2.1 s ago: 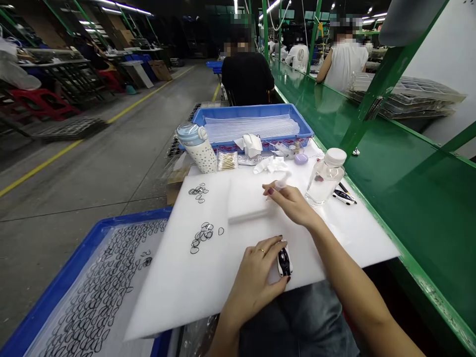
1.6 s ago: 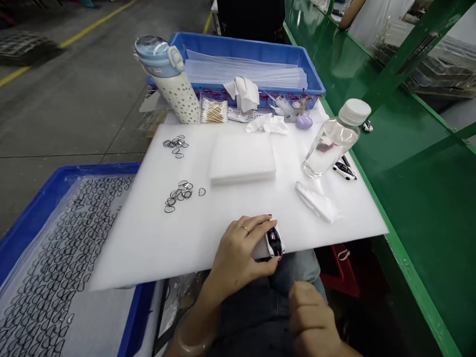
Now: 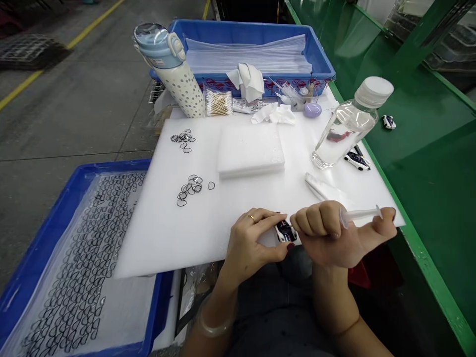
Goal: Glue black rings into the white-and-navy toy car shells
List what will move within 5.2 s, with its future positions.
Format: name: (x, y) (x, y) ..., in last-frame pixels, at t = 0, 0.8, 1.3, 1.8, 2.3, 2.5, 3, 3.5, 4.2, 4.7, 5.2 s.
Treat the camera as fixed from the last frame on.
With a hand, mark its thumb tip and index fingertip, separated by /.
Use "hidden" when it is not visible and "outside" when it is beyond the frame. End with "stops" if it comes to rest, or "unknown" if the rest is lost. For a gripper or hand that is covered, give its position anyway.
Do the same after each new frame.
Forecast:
white-and-navy toy car shell: (286, 231) (286, 231) (286, 231) (287, 232) (287, 236) (286, 235) (283, 220) stops
glue syringe: (346, 217) (339, 226) (340, 232) (339, 237) (304, 116) (274, 137) stops
white wiping tissue: (326, 188) (326, 188) (326, 188) (326, 188) (326, 188) (326, 188) (329, 185) (459, 175) (385, 95) (377, 145) (389, 118)
clear plastic bottle with white cap: (350, 125) (350, 125) (350, 125) (350, 125) (350, 125) (350, 125) (350, 125) (350, 125) (348, 136) (416, 116) (399, 125)
left hand: (286, 237)/(289, 218) (288, 237)/(288, 219) (290, 237)/(288, 219) (292, 238)/(288, 218) (288, 245)/(289, 221) (284, 244)/(288, 221) (281, 238)/(285, 211) (212, 183)/(217, 184) (174, 190)/(188, 185) (185, 180)/(195, 180) (184, 199)/(188, 201)
right hand: (415, 209)/(339, 234) (394, 223)/(334, 241) (402, 236)/(333, 247) (398, 247)/(329, 249) (320, 96)/(288, 139) (299, 112)/(287, 110) (330, 171)/(327, 179) outside (365, 106)/(379, 80) (439, 81)/(414, 103) outside/(464, 75)

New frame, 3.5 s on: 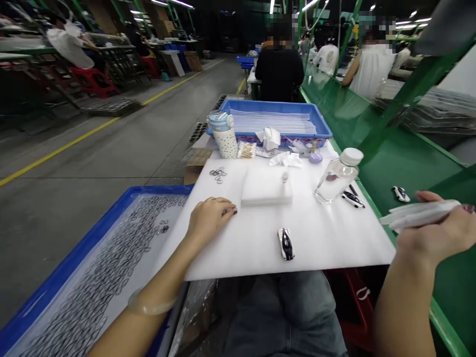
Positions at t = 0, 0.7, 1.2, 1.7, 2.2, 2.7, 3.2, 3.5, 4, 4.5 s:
white-and-navy toy car shell: (400, 193) (400, 193) (400, 193) (400, 193) (400, 193) (424, 219) (431, 227) (390, 223) (363, 223) (363, 223)
white wiping tissue: (418, 214) (355, 159) (360, 188) (361, 172) (362, 149) (433, 221) (445, 265) (410, 242) (287, 245) (286, 245)
clear plastic bottle with white cap: (338, 177) (338, 181) (384, 171) (374, 176) (339, 175) stops
small black ring: hidden hidden hidden (212, 216) (210, 219) (208, 223) (240, 227) (273, 243) (276, 248) (273, 248)
left hand: (234, 208)/(237, 210) (208, 211)/(217, 208) (216, 204)/(221, 205) (213, 219)/(214, 222) (218, 218)/(210, 224) (212, 229)/(206, 224) (239, 231)/(233, 221) (268, 241)/(269, 236) (274, 246)/(276, 241) (277, 247)/(276, 245)
right hand: (453, 203)/(442, 212) (347, 163)/(354, 148) (391, 152)/(382, 162) (410, 146)/(405, 150) (361, 149)/(359, 149) (472, 183)/(464, 203) (425, 229)/(435, 230) (393, 232)/(397, 232) (288, 254)/(279, 248) (285, 253)/(275, 247)

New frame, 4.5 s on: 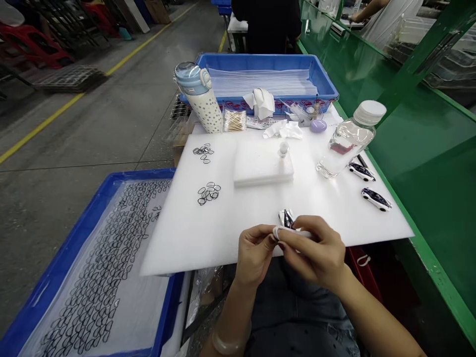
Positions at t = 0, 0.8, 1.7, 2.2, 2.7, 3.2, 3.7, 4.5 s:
white-and-navy toy car shell: (287, 220) (288, 223) (289, 225) (288, 230) (289, 230) (290, 225) (299, 226) (447, 238)
white wiping tissue: (290, 233) (310, 228) (308, 229) (304, 228) (292, 244) (335, 198) stops
small black ring: (274, 236) (292, 231) hidden hidden hidden hidden hidden hidden
left hand: (280, 236)/(278, 231) (292, 233)/(295, 227) (282, 229)/(288, 221) (285, 232)/(285, 218) (282, 232)/(285, 219) (283, 227)/(286, 218) (281, 229)/(285, 214) (281, 228)/(285, 221)
right hand: (289, 241)/(277, 235) (299, 225)/(297, 224) (298, 226)/(296, 228) (309, 232)/(304, 227) (297, 247)/(291, 244) (294, 233)/(298, 225) (305, 230)/(301, 209) (371, 203)/(381, 184)

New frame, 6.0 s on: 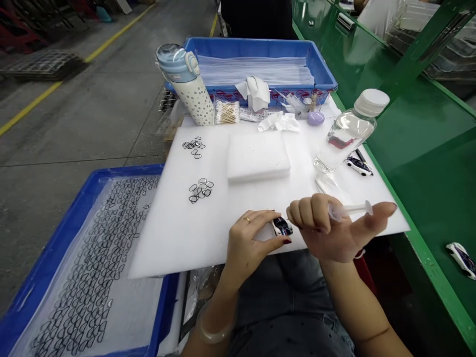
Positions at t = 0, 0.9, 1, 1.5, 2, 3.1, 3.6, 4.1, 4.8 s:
glue syringe: (338, 211) (321, 213) (323, 215) (323, 222) (301, 222) (278, 144) stops
white wiping tissue: (327, 186) (327, 186) (327, 186) (327, 186) (327, 186) (332, 198) (375, 209) (360, 222) (334, 244)
small black ring: hidden hidden hidden hidden hidden hidden (192, 199) (220, 213) (239, 216)
left hand: (292, 237)/(281, 217) (291, 237)/(281, 218) (290, 238)/(281, 217) (290, 236)/(281, 217) (290, 235)/(281, 219) (221, 218)/(224, 208) (186, 197)/(192, 197) (216, 217)/(221, 215) (238, 217)/(243, 215)
right hand: (390, 192)/(327, 226) (362, 193)/(320, 230) (361, 194)/(320, 230) (366, 207)/(319, 239) (348, 214)/(310, 243) (346, 180)/(345, 192) (391, 196)/(401, 191) unknown

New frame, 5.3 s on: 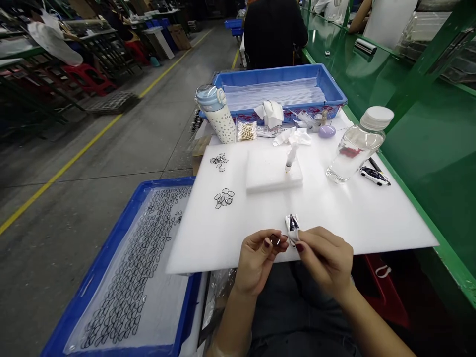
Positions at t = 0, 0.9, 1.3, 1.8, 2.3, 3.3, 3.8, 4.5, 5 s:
white-and-navy toy car shell: (292, 227) (292, 227) (294, 228) (294, 230) (294, 230) (295, 230) (295, 231) (294, 229) (443, 228)
white wiping tissue: (296, 237) (309, 227) (307, 224) (309, 233) (312, 234) (309, 227) (309, 227) (335, 207) (335, 207)
small black ring: (277, 240) (277, 244) (297, 235) hidden hidden hidden hidden hidden hidden
left hand: (272, 239)/(276, 233) (276, 243)/(279, 237) (294, 238)/(300, 231) (290, 237)/(292, 222) (292, 240)/(295, 215) (291, 235)/(295, 220) (289, 234)/(296, 218) (283, 228)/(288, 221) (285, 232)/(291, 226)
right hand: (299, 241)/(289, 238) (310, 235)/(303, 234) (310, 225)/(304, 227) (304, 231)/(301, 232) (305, 231)/(302, 233) (305, 233)/(303, 231) (302, 229)/(303, 230) (304, 220)/(302, 207) (444, 226)/(465, 214)

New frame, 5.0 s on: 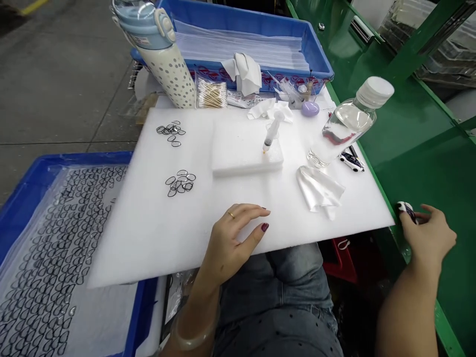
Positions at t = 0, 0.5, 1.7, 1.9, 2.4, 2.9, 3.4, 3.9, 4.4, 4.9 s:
white-and-navy toy car shell: (406, 212) (474, 265) (474, 265) (474, 265) (474, 265) (474, 265) (474, 265) hidden hidden hidden
white-and-navy toy car shell: (351, 162) (354, 162) (274, 218) (275, 222) (276, 222) (276, 221) (280, 219) (276, 221) stops
glue syringe: (271, 133) (271, 133) (291, 141) (278, 151) (274, 142) (299, 127) (305, 138) (293, 345) (260, 311) (268, 315)
white foam block: (247, 147) (247, 147) (248, 175) (241, 170) (245, 147) stops
left hand: (263, 222)/(270, 215) (266, 223)/(272, 217) (276, 229)/(284, 203) (278, 233)/(283, 209) (278, 235)/(283, 211) (278, 219)/(277, 203) (291, 217)/(294, 193) (274, 235)/(281, 207) stops
right hand: (401, 208)/(418, 199) (352, 168)/(359, 148) (272, 154)/(266, 162) (268, 159)/(262, 162) (262, 155)/(258, 160) (283, 135)/(280, 144) (293, 143)/(290, 147) outside/(294, 334) (243, 294)/(261, 298) (249, 292)/(267, 301)

